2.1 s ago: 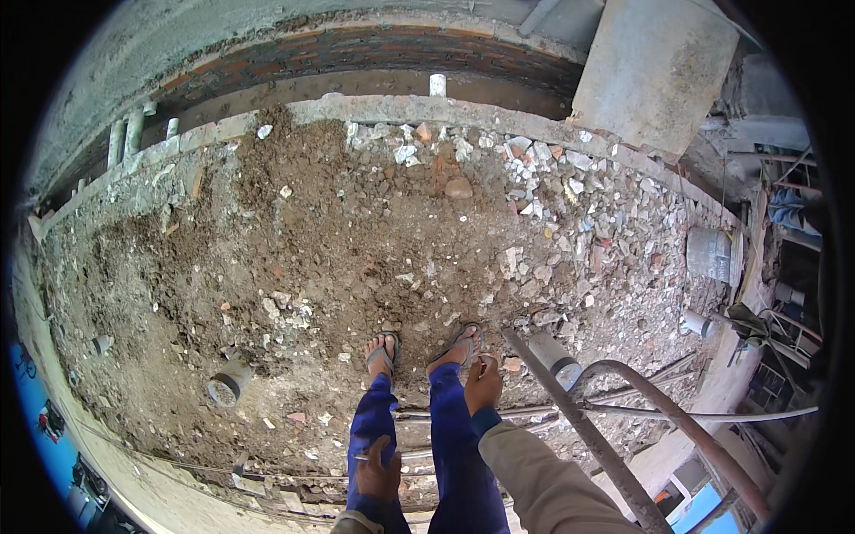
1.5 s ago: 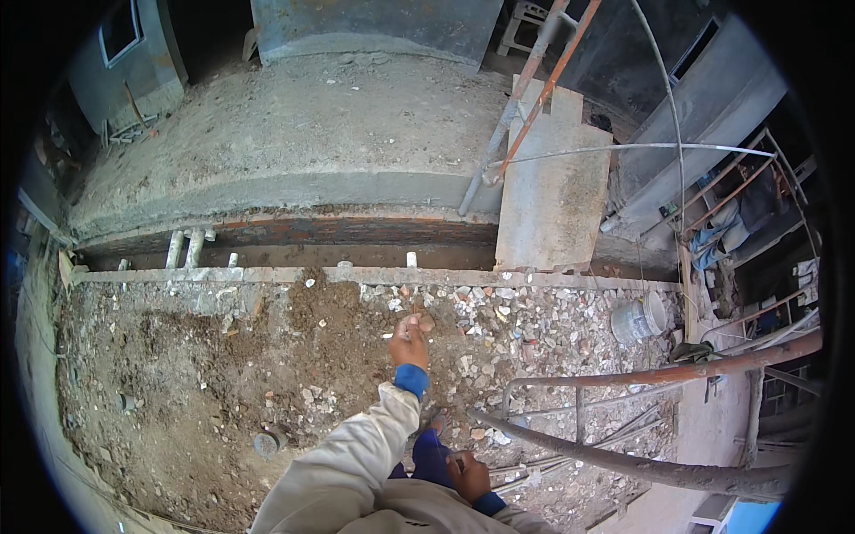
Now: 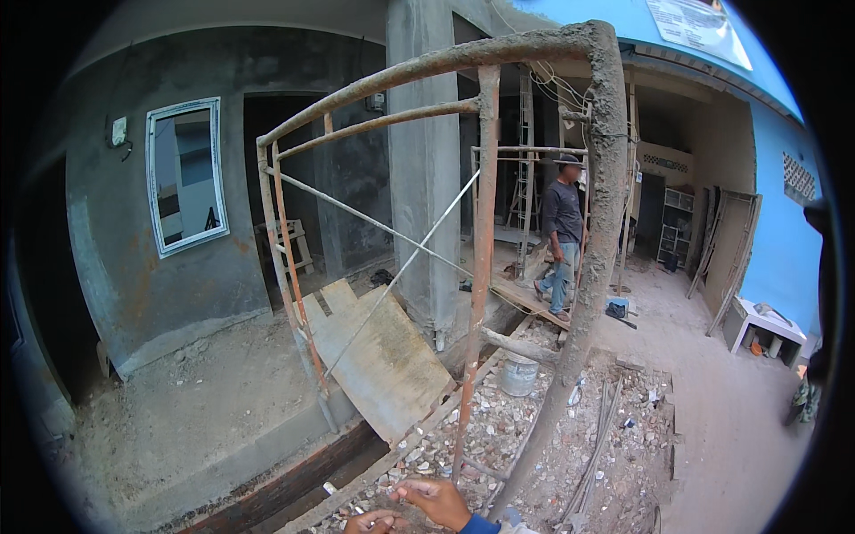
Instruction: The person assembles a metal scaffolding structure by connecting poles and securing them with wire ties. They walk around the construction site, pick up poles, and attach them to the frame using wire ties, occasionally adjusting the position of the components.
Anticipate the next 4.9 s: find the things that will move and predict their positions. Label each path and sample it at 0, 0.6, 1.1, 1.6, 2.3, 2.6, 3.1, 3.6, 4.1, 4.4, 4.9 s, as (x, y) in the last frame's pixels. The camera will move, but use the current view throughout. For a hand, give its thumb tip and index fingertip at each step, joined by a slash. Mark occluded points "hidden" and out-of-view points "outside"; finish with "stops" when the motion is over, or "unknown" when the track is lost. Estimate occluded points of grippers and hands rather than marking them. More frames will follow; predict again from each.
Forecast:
thin metal tie wire: (393, 505) (407, 515) (304, 476) (264, 529) (300, 527) (308, 532) (330, 529) (368, 474) (326, 489) (344, 485) (364, 500)
left hand: (389, 517)/(397, 515) (400, 518)/(404, 518) (244, 432)/(249, 432) (190, 490)/(193, 490) (203, 480)/(206, 480) (222, 480)/(225, 480) (247, 473)/(251, 473) (297, 481)/(299, 480) (260, 491)/(264, 489) (292, 497)/(297, 495) (355, 505)/(359, 501)
right hand: (401, 493)/(396, 490) (420, 510)/(415, 511) outside/(348, 516) outside outside outside outside (463, 456)/(449, 460) (428, 473)/(408, 476) (406, 478)/(400, 480) (373, 499)/(370, 492)

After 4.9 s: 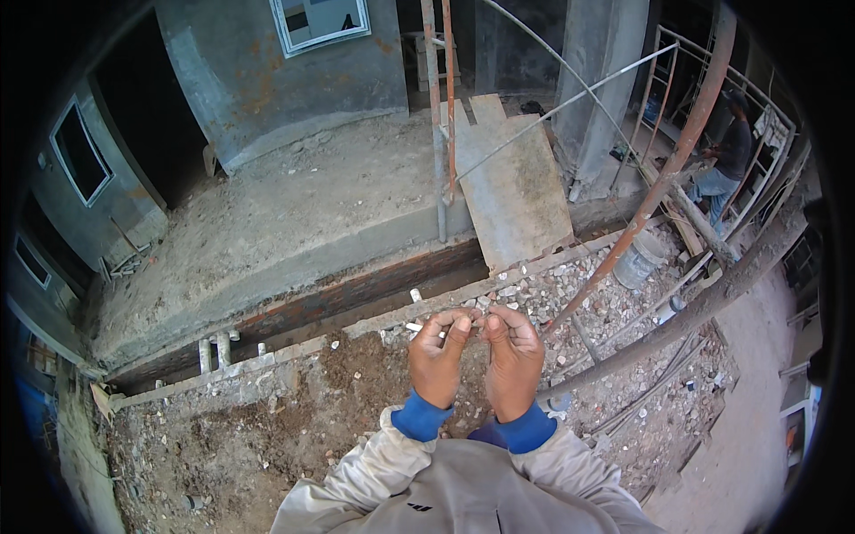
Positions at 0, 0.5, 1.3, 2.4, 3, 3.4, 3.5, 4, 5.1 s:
thin metal tie wire: (478, 318) (489, 316) (420, 320) (496, 369) (655, 430) (663, 461) (664, 466) (638, 494) (599, 499)
white cigarette: (415, 327) (435, 334) hidden hidden hidden hidden hidden hidden (761, 467)
left hand: (466, 320)/(472, 317) (485, 329)/(489, 323) (390, 279)/(397, 277) (486, 314)/(490, 313) (692, 387)/(687, 386) (696, 434)/(689, 430) (688, 449)/(682, 442) (687, 485)/(679, 485) (765, 442)/(772, 478)
right hand: (491, 320)/(488, 310) (491, 314)/(484, 315) (456, 362)/(447, 350) (503, 405)/(486, 406) (634, 446)/(623, 454) (661, 459)/(650, 457) (655, 478)/(646, 475) (633, 500)/(626, 497) (602, 503)/(596, 504)

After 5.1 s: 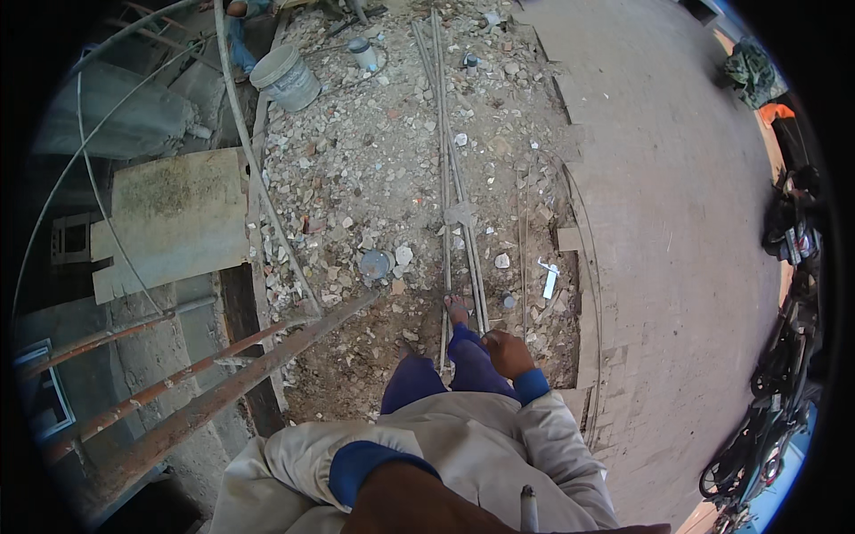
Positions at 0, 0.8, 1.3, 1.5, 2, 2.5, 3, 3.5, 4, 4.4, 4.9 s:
thin metal tie wire: (481, 340) (438, 296) (352, 294) (339, 312) (355, 315) (362, 325) stops
left hand: outside/(636, 531) (353, 391)/(375, 380) (317, 336)/(308, 320) (321, 336)/(318, 327) (374, 344)/(381, 344) (363, 326)/(368, 326) (359, 326)/(364, 324) (357, 324)/(362, 320) (362, 327)/(367, 322) (357, 329)/(364, 329) (363, 336)/(361, 334)
right hand: (487, 341)/(487, 343) (443, 292)/(446, 294) (357, 291)/(355, 293) (345, 305)/(342, 307) (349, 311)/(346, 311) (360, 320)/(359, 319) (361, 323)/(358, 318) (366, 328)/(362, 322) (359, 319)/(361, 318) (366, 315)/(357, 316) (362, 325)/(359, 321)

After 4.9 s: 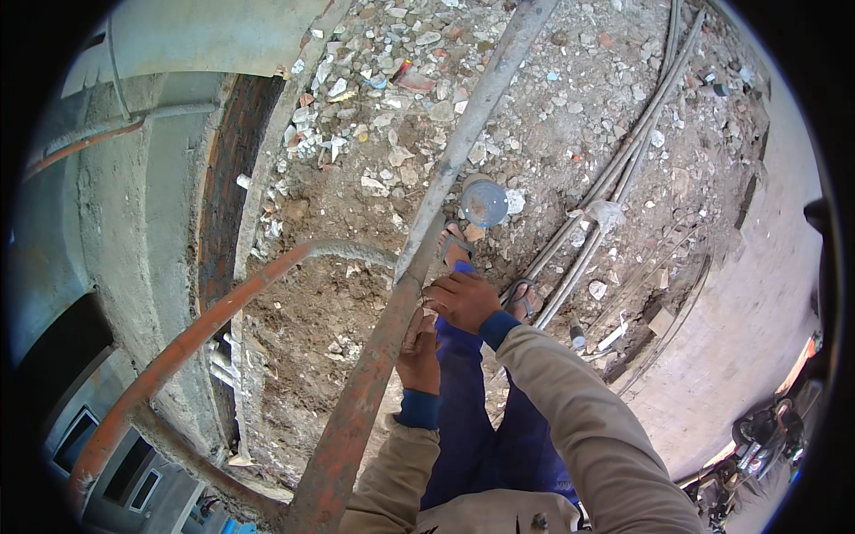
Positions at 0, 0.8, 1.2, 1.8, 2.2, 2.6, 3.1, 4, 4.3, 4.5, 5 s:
thin metal tie wire: (422, 299) (410, 287) (409, 299) hidden hidden hidden hidden hidden hidden hidden hidden
thin metal tie wire: hidden hidden hidden hidden hidden hidden hidden hidden (422, 255) (411, 281) (278, 326)
white cigarette: hidden hidden hidden hidden hidden hidden hidden (369, 436) (377, 435) (383, 435) (260, 448)
left hand: (429, 326)/(422, 312) (380, 312)/(375, 299) (405, 341)/(397, 330) (471, 475)/(453, 435) unknown
right hand: (434, 304)/(432, 295) (436, 298)/(435, 291) (421, 296)/(422, 304) (540, 343)/(537, 347) (574, 370)/(577, 365) (569, 378)/(570, 370) (473, 346)/(475, 343) (415, 262)/(425, 254) (417, 257)/(425, 245) (406, 274)/(412, 266) (300, 424)/(306, 409)

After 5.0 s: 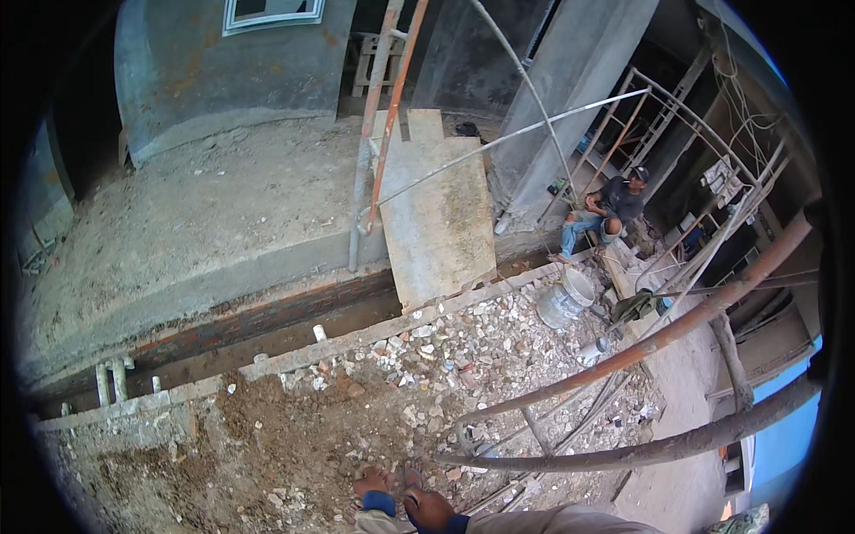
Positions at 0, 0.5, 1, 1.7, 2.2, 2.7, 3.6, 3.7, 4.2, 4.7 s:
thin metal tie wire: (392, 443) (373, 314) (352, 278) (356, 203) (372, 201) (379, 179) (358, 145) (364, 148) (336, 155) (356, 134)
white cigarette: (347, 505) (311, 360) (311, 300) (326, 195) (352, 186) (361, 158) hidden hidden hidden hidden
left hand: (365, 462)/(372, 463) (354, 349)/(357, 342) (352, 298)/(353, 297) (349, 210)/(350, 215) (365, 203)/(364, 210) (375, 171)/(374, 177) (303, 97)/(303, 99) (299, 102)/(300, 104) (286, 99)/(288, 101) (304, 82)/(303, 85)
right hand: (402, 501)/(405, 495) (400, 425)/(405, 402) (375, 259)/(367, 260) (369, 189)/(369, 187) (384, 197)/(372, 202) (392, 182)/(376, 188) (402, 200)/(407, 197) (408, 197)/(416, 200) (382, 207)/(380, 213) (409, 204)/(412, 199)

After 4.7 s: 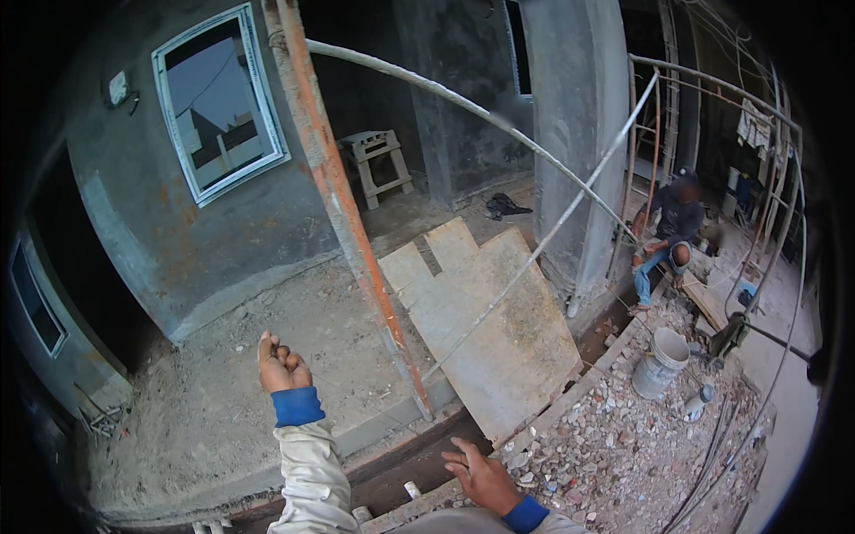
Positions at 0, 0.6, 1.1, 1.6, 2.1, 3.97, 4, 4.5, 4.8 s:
thin metal tie wire: (354, 398) (358, 393) (364, 431) (332, 385) (311, 385) (331, 358) (331, 361) (303, 346) (271, 291)
white cigarette: hidden hidden hidden (301, 400) (288, 396) hidden hidden (277, 344) (251, 289)
left hand: (264, 333)/(266, 334) (284, 311)/(284, 310) (257, 397)/(260, 397) (325, 388)/(331, 388) (310, 389)/(317, 388) (321, 322)/(327, 321) (321, 324)/(327, 324) (288, 326)/(292, 328) (267, 278)/(268, 281)
right hand: (452, 468)/(455, 453) (436, 449)/(433, 451) (444, 428)/(440, 432) (336, 378)/(337, 380) (310, 377)/(313, 381) (349, 381)/(336, 385) (347, 382)/(335, 387) (315, 358)/(317, 360) (276, 300)/(278, 305)

